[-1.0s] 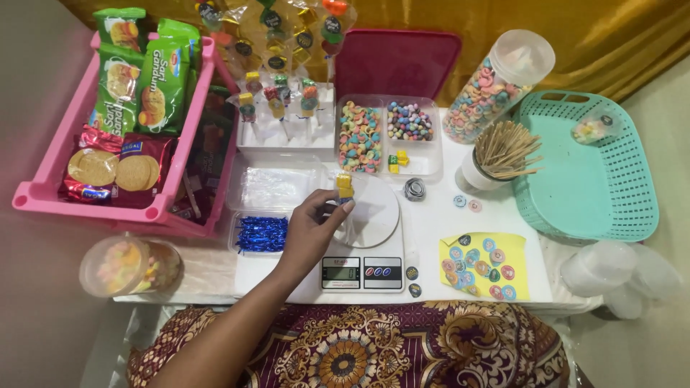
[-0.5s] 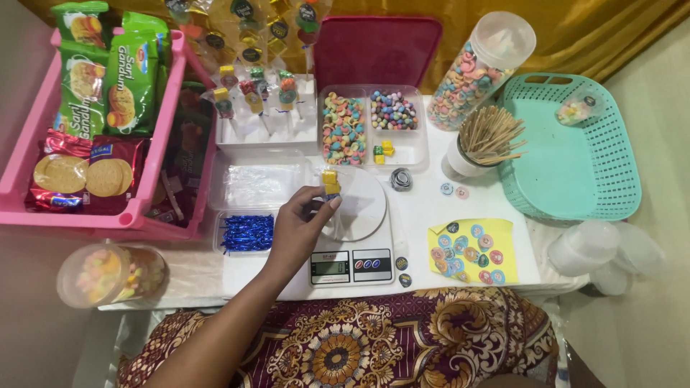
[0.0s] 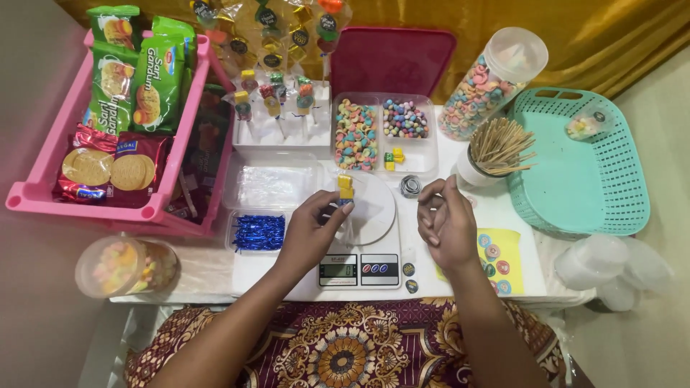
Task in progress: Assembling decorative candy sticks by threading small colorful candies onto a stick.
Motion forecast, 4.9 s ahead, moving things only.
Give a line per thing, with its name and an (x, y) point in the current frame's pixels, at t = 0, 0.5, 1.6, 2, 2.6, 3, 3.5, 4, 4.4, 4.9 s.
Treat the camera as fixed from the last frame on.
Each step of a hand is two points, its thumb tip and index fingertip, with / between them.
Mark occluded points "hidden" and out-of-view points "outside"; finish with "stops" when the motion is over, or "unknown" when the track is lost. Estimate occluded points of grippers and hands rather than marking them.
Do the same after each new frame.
left hand: (351, 207)/(347, 197) (349, 215)/(341, 193) (344, 208)/(340, 194) (342, 201)/(340, 193) (341, 200)/(339, 193) (366, 217)/(372, 204) (422, 266)/(419, 224) (405, 247)/(413, 227) (399, 249)/(399, 242) (320, 186)/(326, 177)
right hand: (457, 176)/(423, 196) (452, 173)/(412, 203) (451, 174)/(408, 203) (456, 172)/(410, 200) (455, 169)/(414, 189) (471, 171)/(419, 171) (474, 177)/(422, 171) (466, 176)/(420, 174) (437, 173)/(426, 174) (428, 179)/(402, 194)

